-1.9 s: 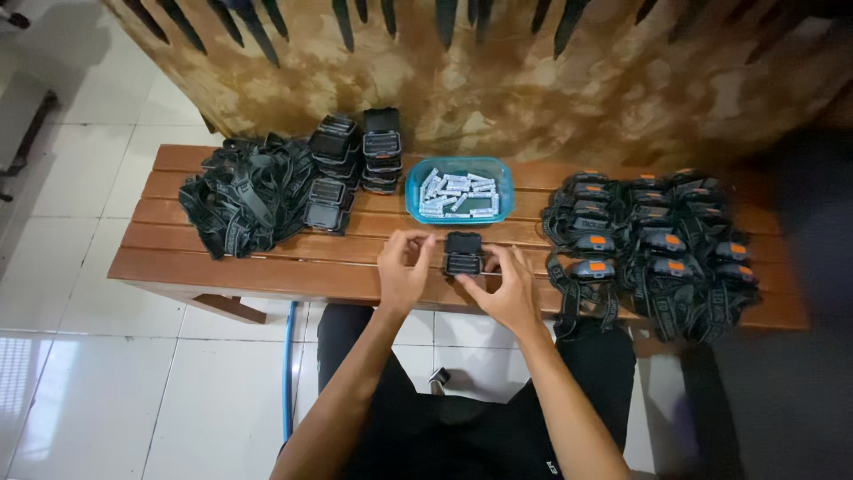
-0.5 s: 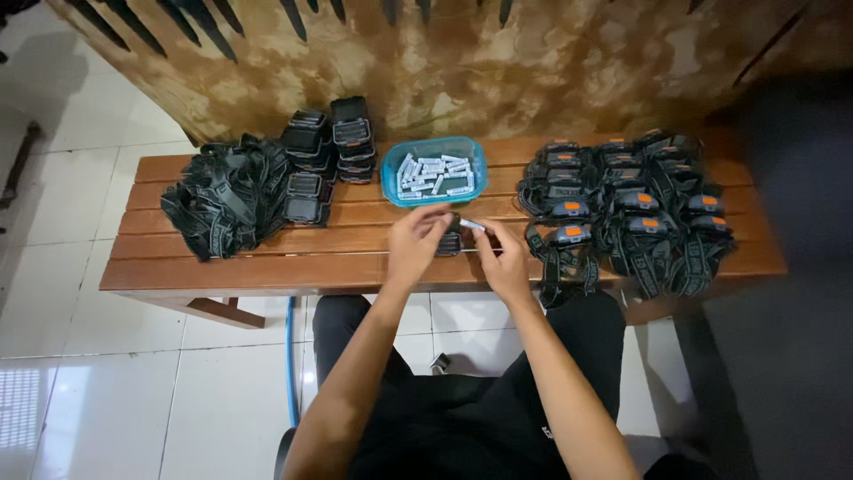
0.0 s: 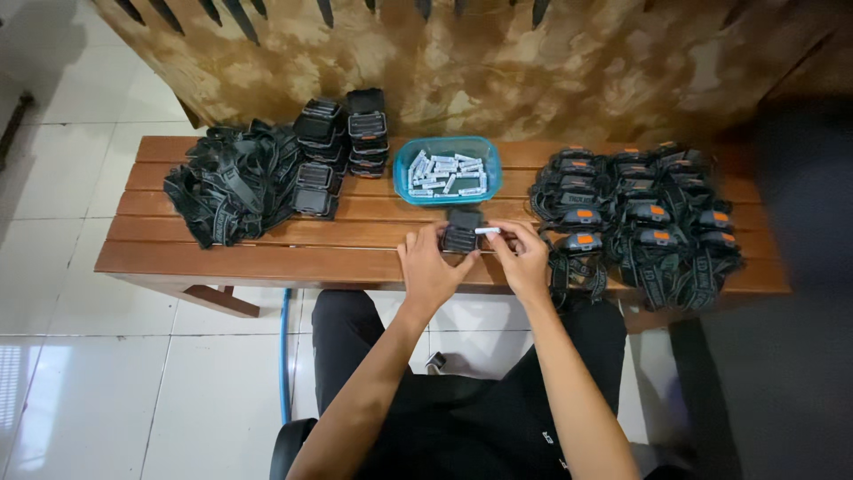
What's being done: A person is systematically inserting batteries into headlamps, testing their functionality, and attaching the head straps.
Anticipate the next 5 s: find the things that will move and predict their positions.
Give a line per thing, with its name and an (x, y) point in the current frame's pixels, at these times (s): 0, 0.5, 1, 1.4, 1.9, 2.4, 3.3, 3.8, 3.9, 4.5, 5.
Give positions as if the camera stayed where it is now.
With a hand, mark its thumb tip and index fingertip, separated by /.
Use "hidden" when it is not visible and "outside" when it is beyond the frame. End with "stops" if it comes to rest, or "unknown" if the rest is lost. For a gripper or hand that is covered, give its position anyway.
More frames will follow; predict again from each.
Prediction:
black headlamp with hinged cover: (461, 233) (465, 229) (466, 230) (465, 230) (461, 229) (460, 233) (434, 234) (432, 236) (433, 237) (442, 238) (445, 234)
white AAA battery: (486, 231) (482, 232) (472, 235) (466, 231) (459, 231) (454, 237) (439, 243) (438, 241) (439, 242) (448, 242) (451, 238)
white AAA battery: hidden hidden hidden hidden hidden hidden hidden hidden (487, 169) (514, 199) (473, 239)
left hand: (478, 256)/(446, 225) (477, 255)/(447, 229) (467, 262)/(454, 221) (472, 261)/(453, 227) (472, 257)/(446, 221) (459, 239)/(452, 228) (449, 246)/(439, 229) (444, 240)/(439, 226) (434, 233)/(438, 226) (443, 240)/(444, 238) (452, 233)/(444, 229)
right hand: (489, 234)/(492, 222) (486, 230)/(492, 221) (466, 235)/(461, 228) (465, 234)/(461, 232) (467, 238)/(485, 208) (459, 244)/(471, 209) (493, 191)/(492, 184) (483, 184)/(484, 175) (484, 180)/(485, 169) (520, 191)/(529, 187) (477, 238)/(474, 228)

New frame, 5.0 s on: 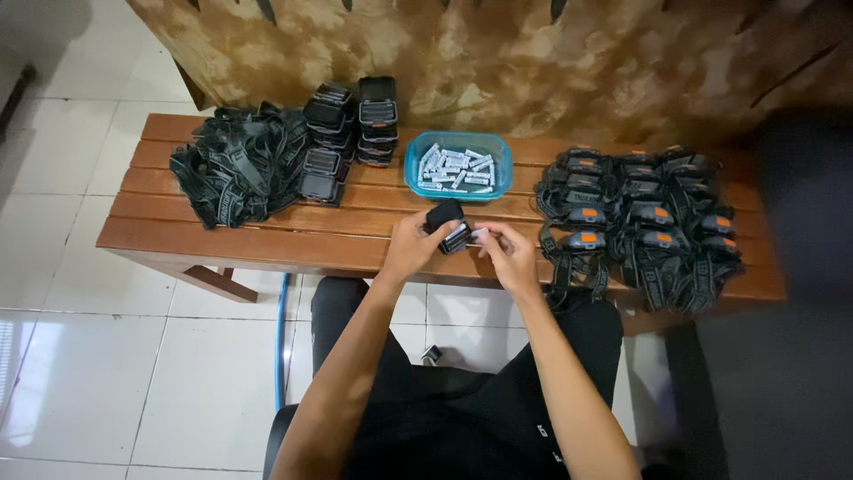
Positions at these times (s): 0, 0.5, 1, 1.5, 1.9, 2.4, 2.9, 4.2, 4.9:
white AAA battery: (454, 232) (451, 233) (451, 232) (450, 234) (457, 227) (456, 233) (447, 225) (435, 227) (439, 227)
white AAA battery: (477, 233) (457, 237) (454, 237) (452, 239) (460, 233) (456, 238) (448, 232) (434, 233) (438, 232)
left hand: (457, 227)/(448, 223) (456, 227)/(449, 227) (454, 228)/(448, 224) (454, 228)/(451, 221) (461, 234)/(455, 215) (452, 224)/(453, 216) (435, 218)/(439, 214) (426, 204)/(430, 224) (432, 208)/(432, 219)
right hand: (481, 233)/(478, 223) (466, 238)/(465, 224) (462, 236)/(467, 232) (457, 241)/(466, 217) (463, 239)/(464, 222) (464, 232)/(469, 229) (459, 238)/(466, 216) (476, 177)/(476, 175) (496, 165)/(497, 150)

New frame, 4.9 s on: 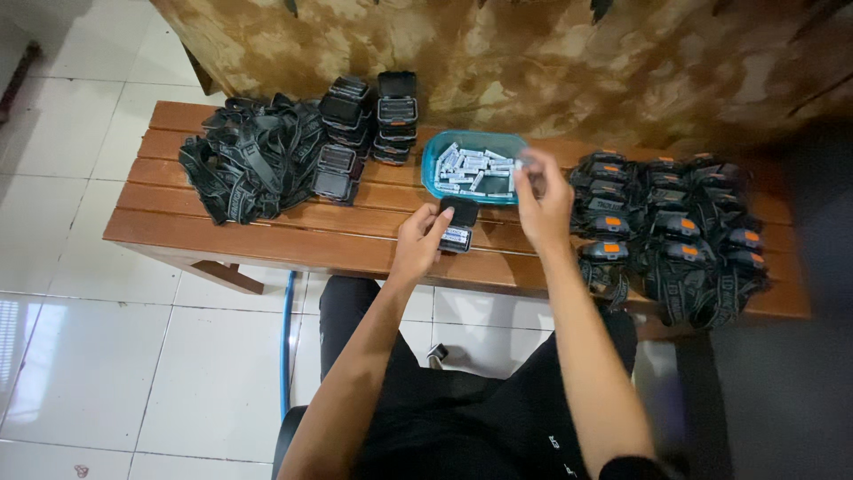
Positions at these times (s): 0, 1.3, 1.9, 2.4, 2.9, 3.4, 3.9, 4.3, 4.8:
white AAA battery: (454, 237) (470, 235) (476, 232) (476, 235) (473, 231) (472, 231) (470, 230) (469, 228) (466, 224)
white AAA battery: (518, 168) (482, 242) (473, 252) (474, 263) (480, 267) (479, 252) (512, 232) (481, 239) (474, 248)
left hand: (450, 212)/(449, 223) (461, 218)/(464, 215) (464, 224)/(466, 216) (467, 227)/(468, 221) (462, 222)/(461, 222) (460, 222)/(461, 218) (470, 233)/(460, 229) (471, 230)/(461, 233) (462, 228)/(454, 232)
right hand: (519, 170)/(522, 154) (483, 242)/(478, 226) (470, 253)/(473, 241) (475, 251)/(476, 243) (476, 278)/(475, 262) (479, 266)/(479, 262) (511, 243)/(509, 229) (483, 253)/(478, 241) (476, 253)/(476, 240)

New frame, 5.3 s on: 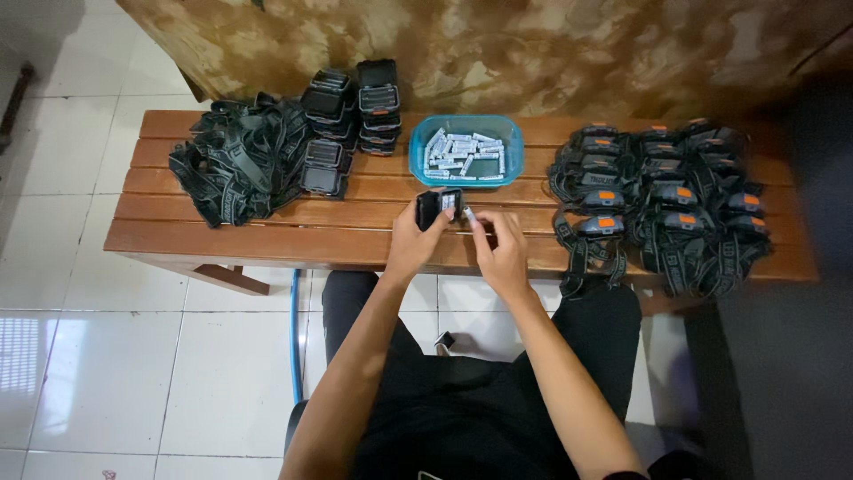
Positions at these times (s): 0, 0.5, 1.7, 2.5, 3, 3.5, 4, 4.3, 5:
black headlamp with hinged cover: (440, 208) (445, 214) (458, 218) (460, 218) (462, 218) (458, 225) stops
white AAA battery: (445, 204) (450, 210) (465, 218) (466, 218) (469, 217) (463, 225) stops
white AAA battery: (450, 204) (457, 210) (471, 219) (472, 217) (476, 216) (470, 224) stops
left hand: (454, 207)/(444, 199) (454, 216)/(447, 220) (453, 213)/(457, 207) (460, 219)/(458, 207) (459, 224)/(458, 208) (463, 226)/(455, 215) (465, 228)/(455, 216) stops
right hand: (475, 222)/(475, 219) (464, 235)/(457, 222) (463, 232)/(474, 200) (477, 222)/(482, 205) (473, 228)/(486, 207) (463, 232)/(483, 215) (464, 232)/(484, 218) stops

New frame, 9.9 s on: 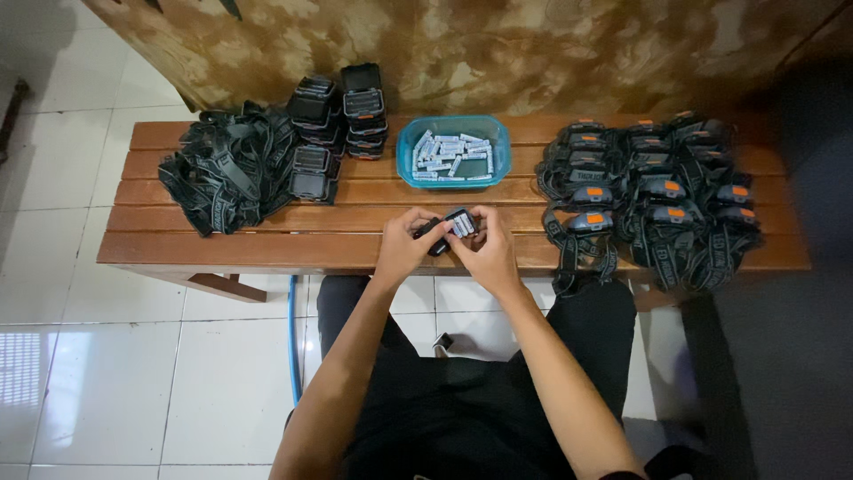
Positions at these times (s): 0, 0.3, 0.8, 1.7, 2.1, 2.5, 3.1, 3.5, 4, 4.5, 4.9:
left hand: (449, 225)/(445, 218) (453, 223)/(450, 212) (431, 220)/(448, 199) (447, 219)/(448, 203) (447, 222)/(443, 203) (441, 220)/(443, 201) (447, 225)/(445, 203) (447, 225)/(446, 205) (437, 214)/(432, 209) (450, 226)/(453, 201) (445, 219)/(447, 205)
right hand: (448, 238)/(471, 213) (448, 233)/(472, 210) (453, 229)/(475, 205) (464, 227)/(466, 208) (457, 230)/(460, 212) (460, 228)/(463, 204) (458, 230)/(463, 209) (459, 230)/(464, 211) (450, 241)/(460, 205) (448, 243)/(457, 210) (451, 238)/(462, 229)

